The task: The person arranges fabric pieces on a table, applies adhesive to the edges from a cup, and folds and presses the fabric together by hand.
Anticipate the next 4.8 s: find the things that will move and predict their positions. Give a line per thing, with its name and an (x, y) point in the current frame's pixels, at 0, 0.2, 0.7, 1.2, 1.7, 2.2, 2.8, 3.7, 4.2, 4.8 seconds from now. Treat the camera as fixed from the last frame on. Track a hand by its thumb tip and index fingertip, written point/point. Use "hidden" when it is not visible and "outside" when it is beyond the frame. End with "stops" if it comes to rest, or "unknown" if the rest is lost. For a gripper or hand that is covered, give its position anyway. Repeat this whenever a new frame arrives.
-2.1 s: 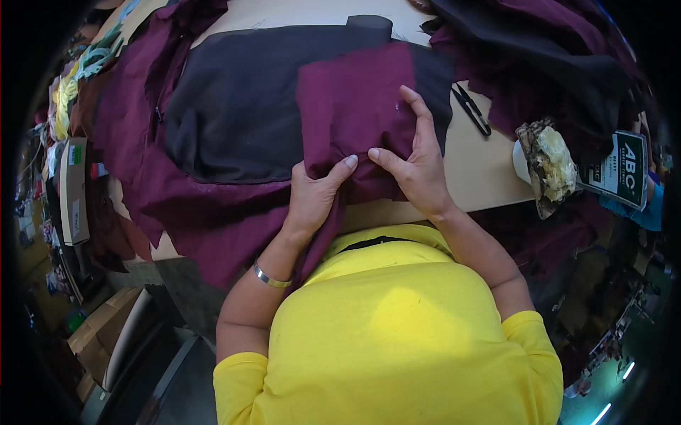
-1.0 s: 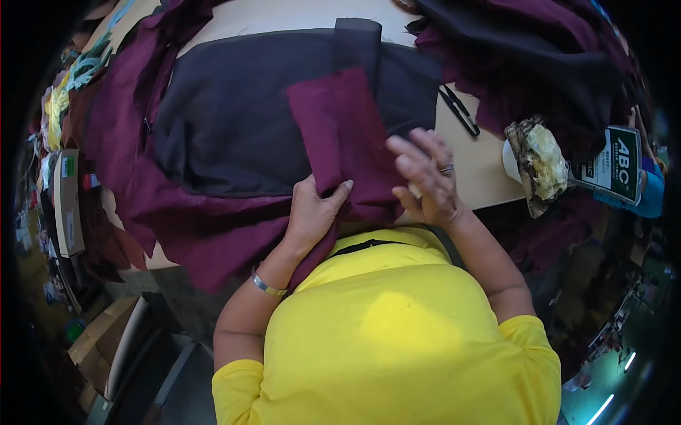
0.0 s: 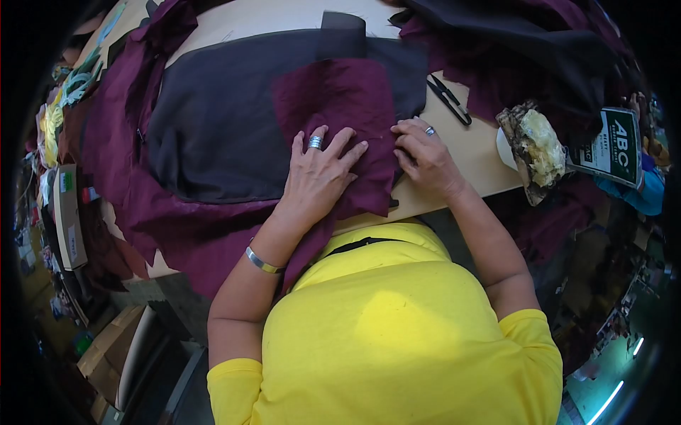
maroon and black sewn fabric piece: (289, 143) (289, 143) (288, 142) (290, 143) (290, 143) (290, 144) (282, 141) (228, 126) (259, 134) (225, 141)
left hand: (349, 174)/(365, 143) (349, 173)/(362, 139) (357, 167)/(369, 125) (357, 166)/(371, 119) (356, 168)/(370, 120) (357, 169)/(369, 120) (359, 167)/(369, 120) (207, 134)/(210, 103) (147, 119)/(150, 118) (245, 142)/(244, 121)
right hand: (397, 154)/(392, 139) (396, 152)/(389, 136) (394, 153)/(383, 136) (396, 152)/(387, 137) (392, 152)/(385, 134) (393, 144)/(392, 128) (406, 168)/(405, 157) (377, 36)/outside (418, 161)/(425, 135) (341, 111)/(342, 60)

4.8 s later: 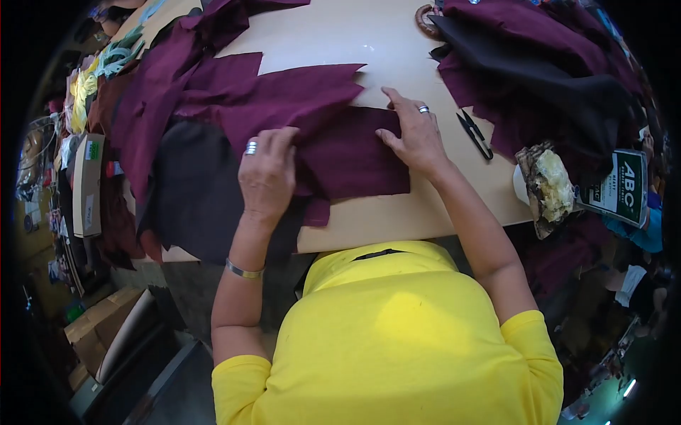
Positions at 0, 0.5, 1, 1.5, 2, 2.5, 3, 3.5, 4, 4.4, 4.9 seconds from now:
maroon and black sewn fabric piece: (271, 143) (259, 152) (306, 130) (299, 133) (305, 132) (311, 123) (312, 125) (316, 126) (312, 134) (283, 142) (308, 133)
left hand: (290, 148)/(294, 129) (178, 109)/(184, 90) (291, 86)/(279, 56) (241, 149)/(238, 130) (320, 152)/(325, 140) (382, 150)/(392, 141) (392, 151)/(395, 144) (398, 154)/(402, 154) (409, 162)/(411, 158) (397, 161)/(409, 159) (408, 164)/(408, 160)
right hand: (379, 134)/(386, 87) (375, 182)/(350, 156) (435, 123)/(432, 83) (427, 108)/(432, 71) (436, 144)/(428, 109) (428, 131)/(422, 100) stops

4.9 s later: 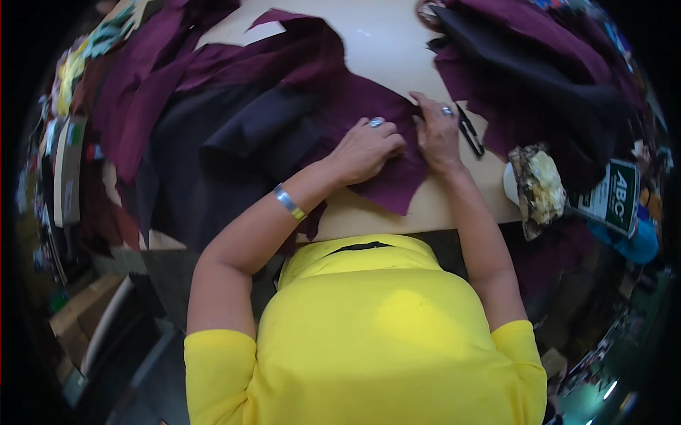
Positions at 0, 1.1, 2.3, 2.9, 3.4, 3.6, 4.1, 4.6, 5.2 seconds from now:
left hand: (396, 154)/(396, 151) (400, 160)/(414, 163) (374, 146)/(377, 141) (360, 142)/(366, 138) (346, 137)/(351, 133) (345, 142)/(348, 138) (340, 136)/(347, 129) (335, 129)/(337, 124) (331, 130)/(334, 124)

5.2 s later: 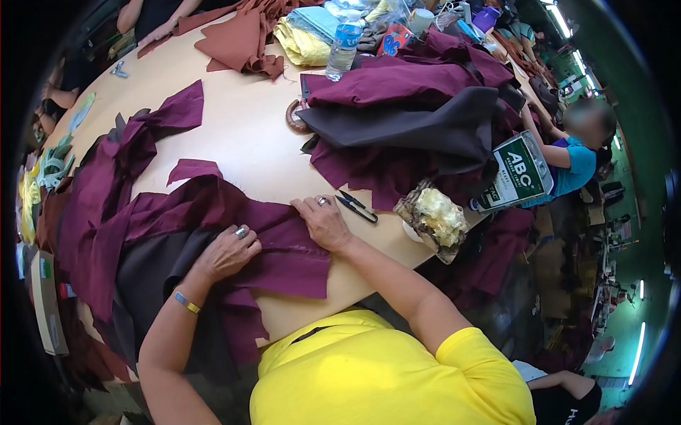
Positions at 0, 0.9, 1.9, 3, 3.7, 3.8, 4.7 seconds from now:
left hand: (250, 252)/(251, 246) (241, 249)/(246, 243) (231, 248)/(235, 240) (300, 274)/(312, 260) (301, 283)/(320, 268) (302, 285)/(321, 270) (292, 273)/(298, 256)
right hand: (307, 215)/(294, 203) (305, 212)/(293, 202) (304, 214)/(292, 201) (315, 227)/(305, 199) (315, 225)/(305, 203) (315, 225)/(305, 204) (307, 220)/(294, 197)

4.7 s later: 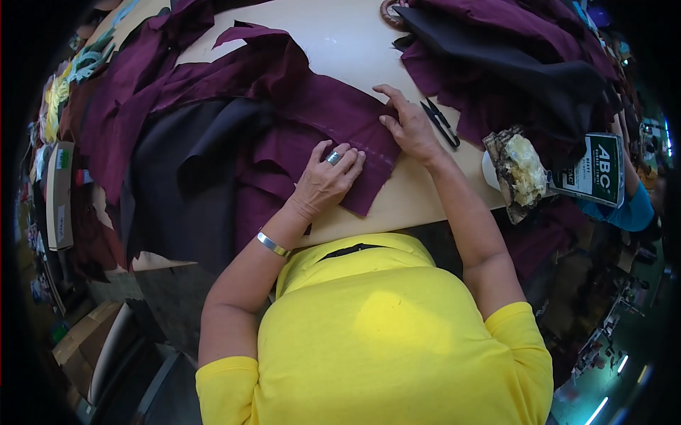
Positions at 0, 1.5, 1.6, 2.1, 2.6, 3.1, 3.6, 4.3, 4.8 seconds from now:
left hand: (348, 172)/(361, 154) (337, 166)/(351, 144) (327, 160)/(339, 137) (330, 166)/(351, 145) (329, 167)/(350, 145) (316, 156)/(326, 135) (318, 160)/(338, 140) (305, 153)/(317, 128) (314, 161)/(338, 141)
right hand: (383, 117)/(376, 86) (372, 111)/(364, 85) (370, 111)/(363, 85) (360, 105)/(353, 75) (372, 159)/(358, 99) (347, 105)/(338, 69) (349, 101)/(337, 70) (335, 94)/(324, 65) (337, 91)/(326, 67)

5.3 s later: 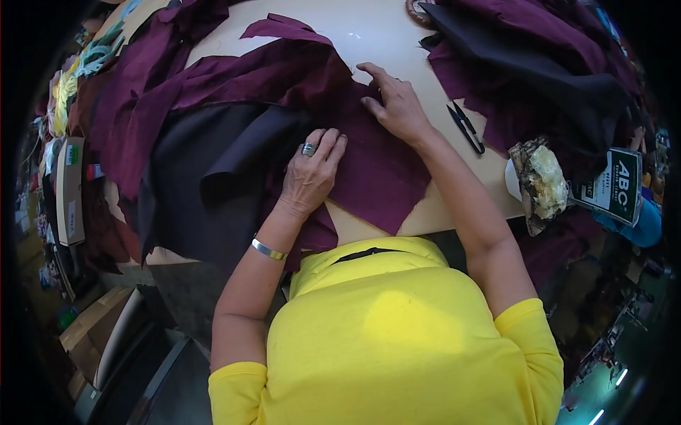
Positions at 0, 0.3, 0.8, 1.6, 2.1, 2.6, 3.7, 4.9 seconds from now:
left hand: (330, 156)/(343, 135) (325, 159)/(341, 136) (328, 163)/(354, 145) (316, 158)/(341, 136) (312, 151)/(322, 136) (295, 124)/(304, 104) (297, 115)/(292, 105) (319, 138)/(312, 113)
right hand: (368, 98)/(361, 69) (368, 96)/(361, 71) (368, 96)/(362, 68) (356, 97)/(349, 67) (355, 130)/(353, 96) (340, 160)/(323, 139) (321, 167)/(303, 133) (417, 184)/(400, 174)

